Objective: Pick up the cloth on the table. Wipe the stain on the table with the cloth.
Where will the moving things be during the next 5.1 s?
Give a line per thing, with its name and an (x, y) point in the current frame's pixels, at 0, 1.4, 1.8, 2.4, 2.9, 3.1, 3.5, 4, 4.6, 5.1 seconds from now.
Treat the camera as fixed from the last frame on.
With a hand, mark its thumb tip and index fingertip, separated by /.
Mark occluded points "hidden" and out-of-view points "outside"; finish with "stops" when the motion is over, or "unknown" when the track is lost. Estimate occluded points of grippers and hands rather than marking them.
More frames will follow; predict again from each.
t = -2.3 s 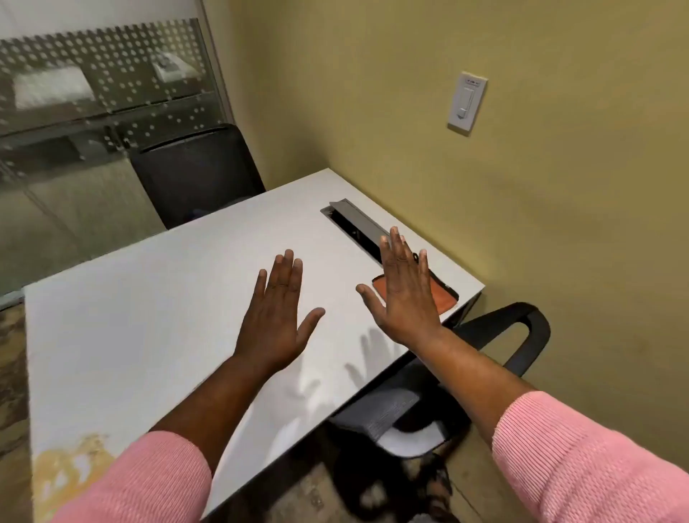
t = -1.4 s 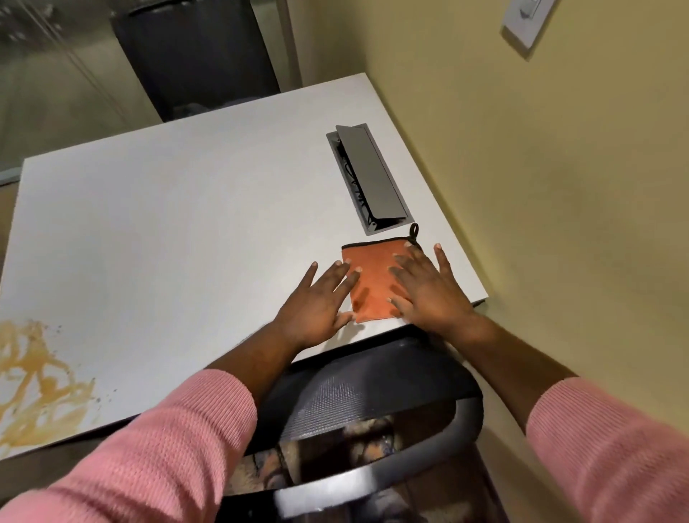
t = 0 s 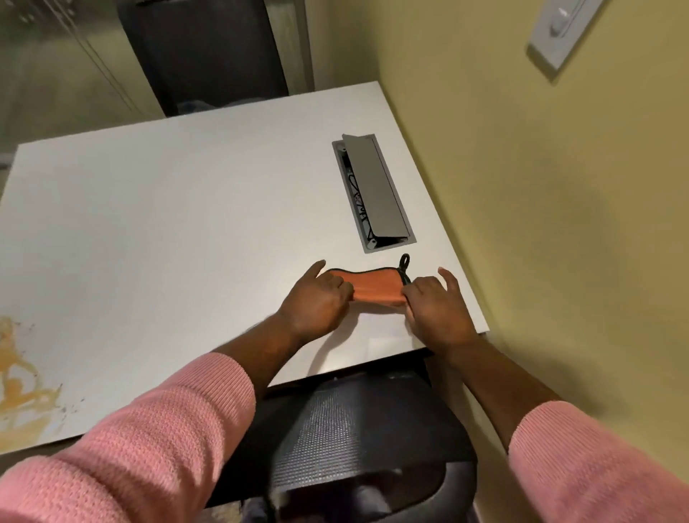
orange cloth with black trim: (375, 286) outside outside outside (12, 412) (18, 415) (26, 412) (26, 391) (23, 373) (18, 407)
left hand: (338, 299)/(335, 300) outside outside outside outside (53, 412)/(45, 386) (65, 394)/(45, 374) (51, 380)/(45, 353) (45, 360)/(41, 335) (46, 394)/(39, 368)
right hand: (415, 305)/(410, 296) outside outside (13, 392)/(8, 383) (45, 363)/(48, 352) (71, 358)/(70, 340) (89, 360)/(88, 337) stops

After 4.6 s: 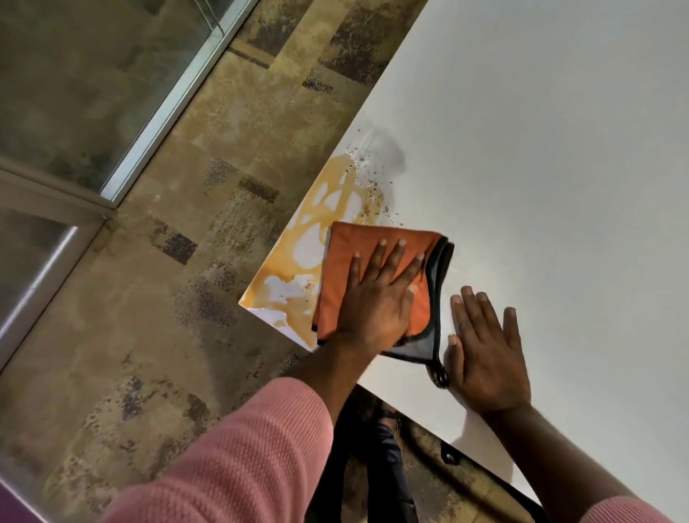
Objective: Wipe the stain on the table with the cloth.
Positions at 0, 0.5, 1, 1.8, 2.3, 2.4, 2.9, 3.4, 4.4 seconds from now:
orange cloth with black trim: (380, 289) (367, 334) (349, 346) (302, 314) (312, 329) (310, 327) (337, 337) (363, 319) (432, 306)
left hand: (406, 291)/(415, 254) (391, 335)/(399, 297) (370, 349)/(372, 310) (318, 303)/(311, 270) (328, 326)/(320, 300) (324, 319)/(319, 291) (359, 344)/(359, 308) (391, 327)/(399, 292) (328, 298)/(312, 261)
right hand: (457, 339)/(462, 298) (458, 339)/(462, 297) (437, 324)/(443, 286) (431, 321)/(440, 284) (430, 323)/(439, 284) (430, 322)/(440, 283) (431, 322)/(439, 283) (446, 323)/(451, 286) (369, 300)/(414, 261)

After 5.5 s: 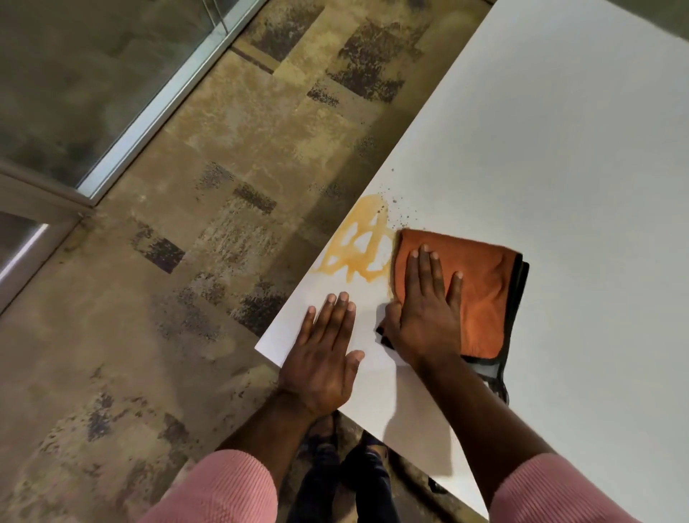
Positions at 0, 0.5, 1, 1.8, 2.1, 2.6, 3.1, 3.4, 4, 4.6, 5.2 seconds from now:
orange cloth with black trim: (456, 299) (451, 268) (439, 235) (442, 202) (403, 236) (366, 286) (356, 316) (359, 272) (377, 220) (352, 253) (323, 299)
left hand: (357, 349)/(346, 303) (356, 349)/(346, 304) (355, 349)/(346, 305) (356, 348)/(346, 302) (352, 347)/(344, 303) (317, 332)/(294, 293) (381, 336)/(355, 297) (391, 288)/(363, 251) (395, 223)/(371, 192) (370, 247)/(336, 217) (334, 291)/(298, 265)
right hand: (395, 298)/(417, 255) (391, 271)/(408, 229) (384, 239)/(401, 199) (392, 214)/(402, 171) (368, 269)/(362, 224) (327, 326)/(319, 281) (459, 310)/(454, 268) (468, 313)/(461, 271) stops

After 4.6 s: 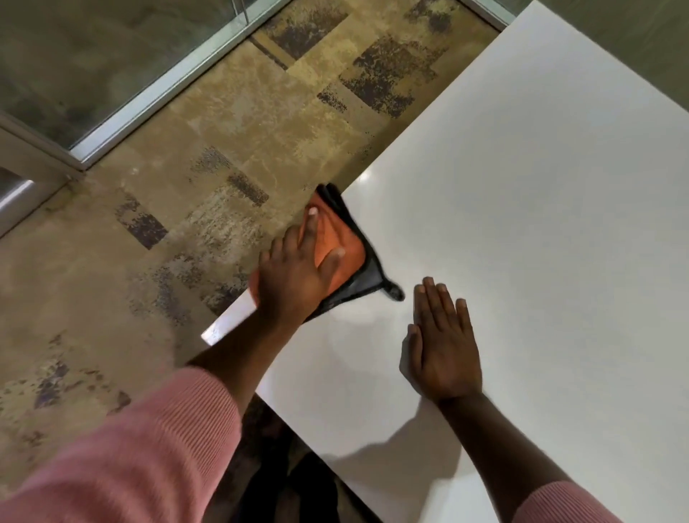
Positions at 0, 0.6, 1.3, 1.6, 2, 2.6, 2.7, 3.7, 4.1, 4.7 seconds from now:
orange cloth with black trim: (317, 256) (280, 297) (248, 325) (238, 333) (286, 385) (332, 462) (335, 469) (244, 334) (265, 312) (292, 291)
left hand: (335, 252)/(307, 217) (291, 290)/(259, 259) (245, 330)/(221, 308) (235, 349)/(203, 342) (288, 399)/(251, 388) (363, 496)/(320, 478) (374, 514)/(336, 489) (275, 339)/(238, 315) (302, 333)/(284, 294) (339, 333)/(328, 286)
right hand: (417, 327)/(425, 287) (418, 331)/(425, 288) (360, 373)/(362, 330) (359, 373)/(361, 330) (358, 371)/(358, 327) (356, 377)/(360, 330) (361, 374)/(360, 330) (359, 376)/(360, 332) (361, 371)/(366, 327) (365, 365)/(377, 323)

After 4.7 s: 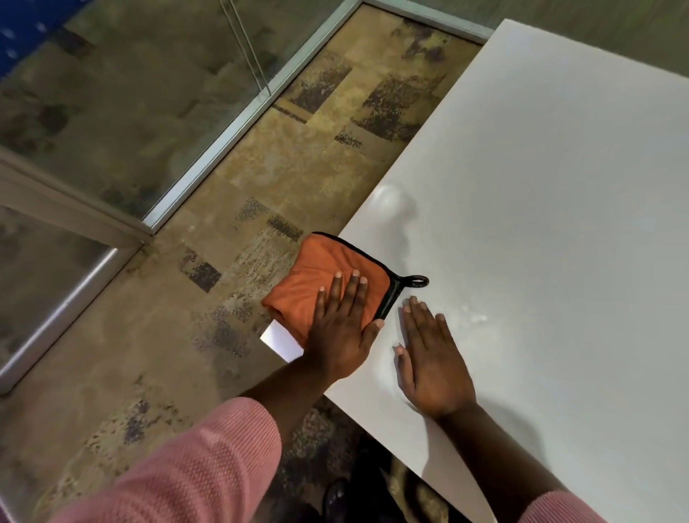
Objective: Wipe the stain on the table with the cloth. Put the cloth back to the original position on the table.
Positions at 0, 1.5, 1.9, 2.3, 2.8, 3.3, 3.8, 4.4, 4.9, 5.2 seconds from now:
orange cloth with black trim: (329, 289) (363, 317) (407, 337) (415, 329) (409, 355) (404, 365) (402, 367) (403, 364) (406, 363) (425, 360)
left hand: (374, 319)/(360, 282) (354, 284)/(359, 263) (396, 313)/(408, 275) (357, 280)/(369, 252) (358, 279)/(370, 252) (367, 351)/(387, 328) (371, 335)/(381, 331) (384, 343)/(403, 301) (387, 331)/(393, 315) (405, 317)/(409, 312)
right hand: (402, 346)/(407, 308) (406, 332)/(411, 309) (420, 350)/(446, 316) (370, 304)/(418, 280) (374, 344)/(398, 311) (429, 400)/(449, 365) (435, 390)/(439, 380) (439, 390)/(470, 354) (451, 388)/(457, 369) (487, 398)/(492, 376)

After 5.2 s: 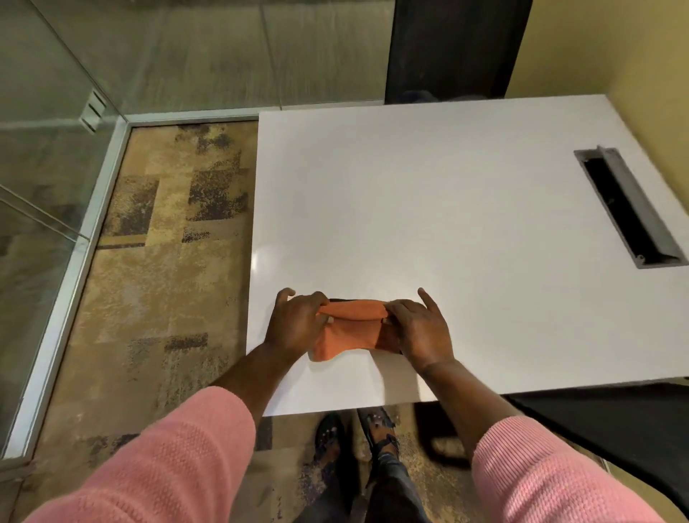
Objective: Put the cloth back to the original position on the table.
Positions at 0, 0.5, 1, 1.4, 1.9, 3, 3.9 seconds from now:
orange cloth with black trim: (354, 327) (414, 269) (533, 233) (669, 247) outside outside outside
left hand: (326, 312)/(327, 308) (373, 243)/(379, 236) (500, 192)/(510, 185) (639, 199)/(646, 193) outside outside outside
right hand: (395, 320)/(390, 307) (468, 274)/(469, 247) (629, 243)/(627, 220) outside outside outside (682, 325)/outside

